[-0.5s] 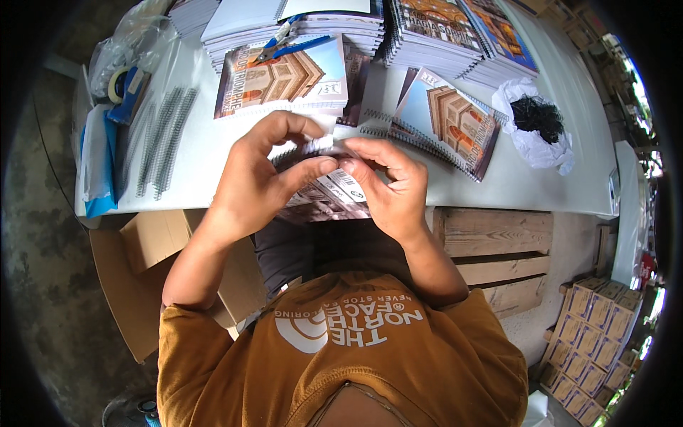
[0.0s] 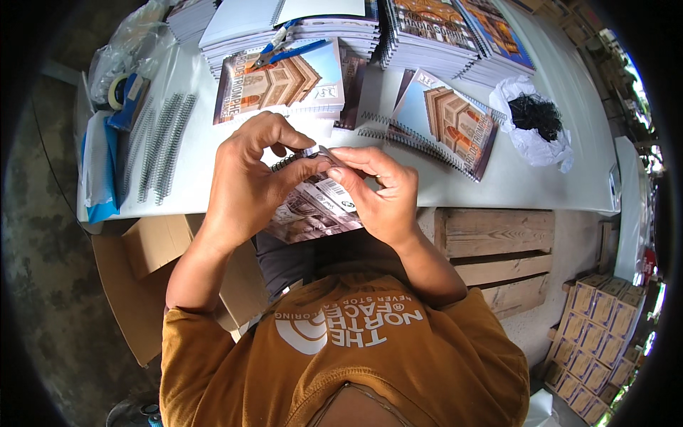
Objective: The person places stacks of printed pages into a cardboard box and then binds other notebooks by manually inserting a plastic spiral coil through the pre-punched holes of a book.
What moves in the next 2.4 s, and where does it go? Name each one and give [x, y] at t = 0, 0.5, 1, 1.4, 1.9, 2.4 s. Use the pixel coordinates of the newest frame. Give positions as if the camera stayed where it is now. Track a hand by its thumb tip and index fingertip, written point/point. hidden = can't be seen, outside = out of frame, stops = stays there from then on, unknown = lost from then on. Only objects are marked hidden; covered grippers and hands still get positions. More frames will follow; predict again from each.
spiral-bound notebook with a printed building cover: [312, 203] [315, 197] [314, 197] [326, 234] [388, 285] [412, 200]
left hand: [317, 161]/[305, 139] [326, 160]/[318, 139] [317, 179]/[302, 159] [333, 228]/[324, 191] [361, 257]/[387, 204] [401, 168]/[409, 153]
right hand: [338, 170]/[336, 151] [340, 170]/[338, 150] [340, 176]/[338, 158] [359, 195]/[335, 159] [385, 231]/[372, 196] [418, 180]/[427, 165]

